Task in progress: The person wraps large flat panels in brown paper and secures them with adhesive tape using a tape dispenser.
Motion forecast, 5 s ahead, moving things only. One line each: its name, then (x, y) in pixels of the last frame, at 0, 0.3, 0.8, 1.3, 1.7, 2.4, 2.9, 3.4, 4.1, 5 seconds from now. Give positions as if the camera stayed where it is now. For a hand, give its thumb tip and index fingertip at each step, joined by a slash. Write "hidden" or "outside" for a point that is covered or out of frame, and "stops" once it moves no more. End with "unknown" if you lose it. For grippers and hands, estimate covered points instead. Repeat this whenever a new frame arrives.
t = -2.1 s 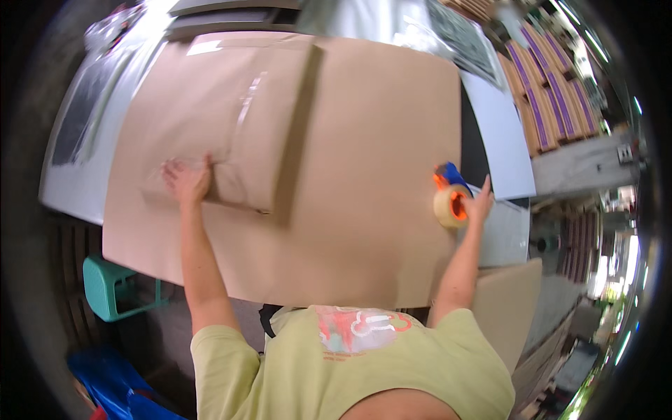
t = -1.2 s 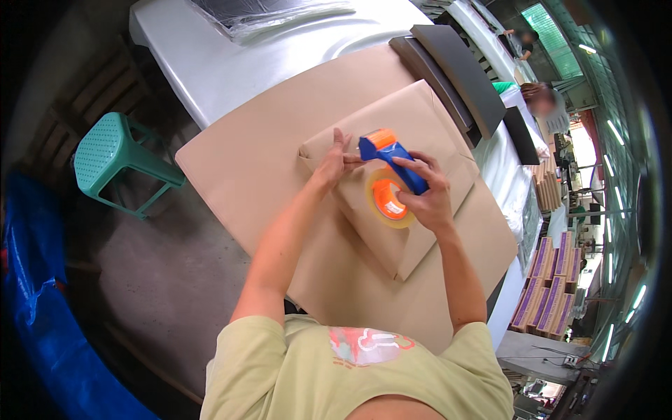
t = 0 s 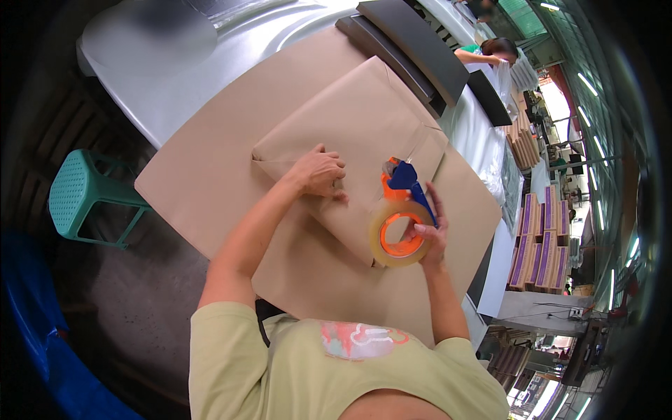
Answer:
blue and orange tape dispenser: (401, 213) (363, 215) (369, 202) (364, 187) (348, 192) (362, 204) (362, 199) (371, 207) (389, 226) (444, 287)
left hand: (339, 191)/(332, 182) (349, 177)/(334, 176) (345, 186)/(336, 188) (299, 138)/(329, 166) (326, 150)/(332, 159) (329, 153)/(313, 128) (317, 160)/(281, 123) (340, 176)/(344, 154) (328, 165)/(318, 154) (339, 179)/(332, 154)
right hand: (417, 229)/(421, 187) (377, 231)/(386, 198) (383, 213)/(389, 191) (382, 206)/(383, 171) (364, 206)/(358, 177) (371, 216)/(364, 192) (370, 208)/(362, 187) (368, 206)/(354, 185) (392, 222)/(381, 203) (440, 273)/(439, 274)

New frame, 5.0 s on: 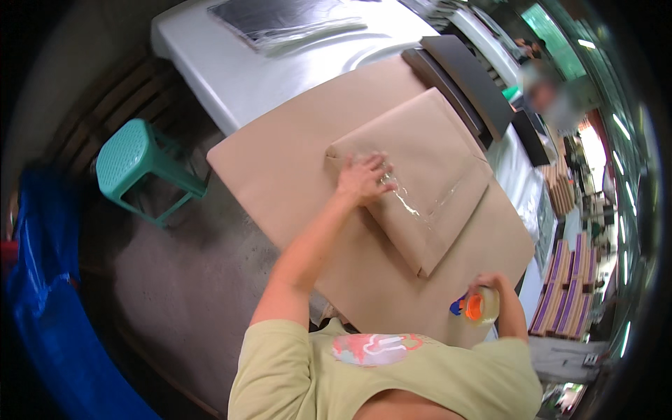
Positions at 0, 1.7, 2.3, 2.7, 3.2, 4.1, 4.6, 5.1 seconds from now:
brown paper-wrapped package: (414, 173) (531, 133) (517, 153) (549, 390) outside outside outside outside
right hand: (471, 293)/(470, 294) (586, 256)/(593, 236) (491, 258)/(515, 278) unknown

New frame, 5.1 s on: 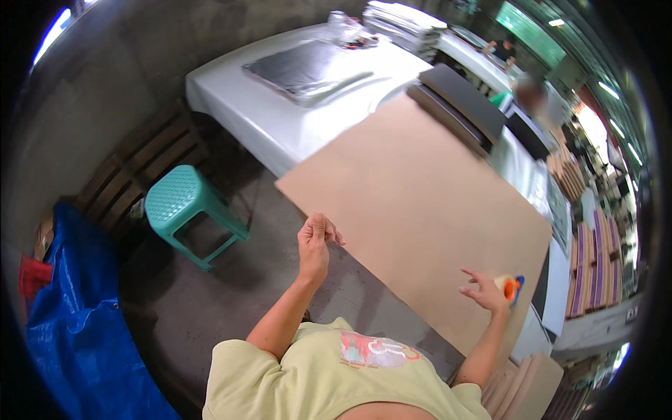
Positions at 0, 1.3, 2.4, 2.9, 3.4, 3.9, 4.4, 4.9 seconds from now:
plastic-wrapped black panels: (304, 70) (304, 70) (300, 75) (280, 106) (276, 108) (307, 176) (390, 225) (415, 231)
left hand: (316, 213)/(329, 234) (253, 59)/(242, 61) (251, 75)/(248, 89) (229, 95)/(227, 111) (221, 113)/(226, 126) (230, 159)/(233, 159) (325, 193)/(329, 180) (362, 162)/(349, 162)
right hand: (462, 293)/(467, 268) (341, 107)/(350, 117) (320, 95)/(326, 116) (301, 139)/(301, 164) (275, 138)/(298, 164) (306, 235)/(333, 259) (391, 286)/(399, 309) (440, 292)/(434, 307)

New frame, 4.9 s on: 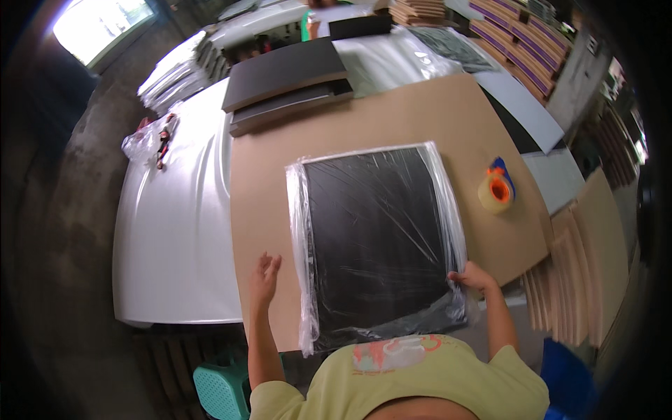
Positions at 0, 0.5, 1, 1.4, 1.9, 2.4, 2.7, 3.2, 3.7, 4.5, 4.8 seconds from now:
plastic-wrapped black panels: (376, 247) (380, 228) (391, 182) (353, 92) (372, 122) (365, 110) (366, 118) (361, 98) (351, 89) (373, 103) (366, 95)
left hand: (275, 262)/(268, 261) (289, 221)/(290, 225) (285, 198)/(308, 199) (226, 184)/(230, 168) (268, 212)/(252, 190) (276, 212)/(265, 175) (273, 205)/(266, 195) (261, 179)/(257, 175) (258, 179)/(257, 179) (269, 222)/(253, 205) (266, 198)/(246, 183)
right hand: (448, 269)/(455, 269) (430, 206)/(444, 199) (465, 221)/(488, 198) (473, 162)/(482, 129) (470, 143)/(458, 137) (467, 168)/(460, 139) (455, 173)/(481, 146) (451, 149)/(451, 122) (455, 134)/(444, 117) (474, 145)/(464, 131) (470, 143)/(461, 127)

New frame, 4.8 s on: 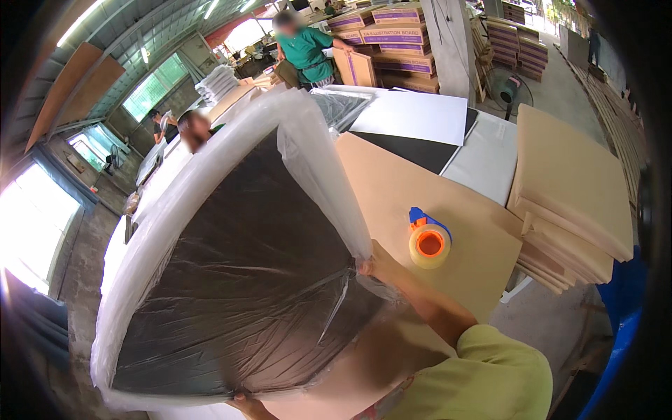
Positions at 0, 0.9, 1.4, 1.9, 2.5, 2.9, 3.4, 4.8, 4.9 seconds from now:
plastic-wrapped black panels: (242, 273) (254, 264) (257, 271) (252, 264) (274, 291) (351, 322) (343, 308) (341, 298) (342, 297)
large brown paper sheet: (399, 257) (399, 257) (399, 257) (399, 257) (399, 257) (399, 257) (399, 257) (265, 407) (267, 404)
left hand: (230, 384)/(213, 373) (259, 380)/(237, 378) (259, 380)/(242, 377) (261, 374)/(243, 372) (267, 381)/(260, 372) (318, 366)/(317, 368) outside outside outside
right hand: (347, 267)/(342, 237) (372, 275)/(356, 231) (350, 273)/(355, 234) (358, 274)/(358, 233) (355, 273)/(376, 262) (381, 286)/(395, 275) (370, 265)/(388, 258) (371, 253)/(384, 248) (372, 253)/(384, 249)

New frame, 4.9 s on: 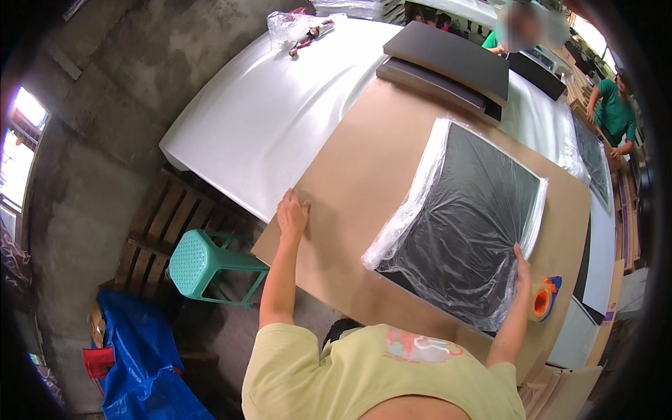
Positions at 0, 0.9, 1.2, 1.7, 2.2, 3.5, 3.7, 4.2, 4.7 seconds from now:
plastic-wrapped black panels: (464, 224) (465, 228) (464, 229) (459, 223) (463, 224) (461, 236) (459, 240) (492, 253) (505, 260)
large brown paper sheet: (383, 194) (362, 222) (362, 225) (387, 206) (357, 220) (402, 212) (396, 206) (435, 226) (441, 232)
left hand: (305, 203)/(296, 190) (285, 247)/(265, 245) (277, 248)/(261, 248) (254, 237)/(251, 240) (265, 252)/(256, 241) (319, 346)/(318, 339) (327, 348)/(329, 338) (437, 356)/(444, 349) (452, 364)/(458, 357)
right hand: (516, 246)/(512, 255) (520, 243)/(513, 253) (520, 246)/(511, 253) (512, 241)/(512, 251) (518, 243)/(513, 251) (509, 255)/(503, 266) (509, 262)/(504, 270) (506, 246)/(503, 256) (516, 252)/(511, 263)

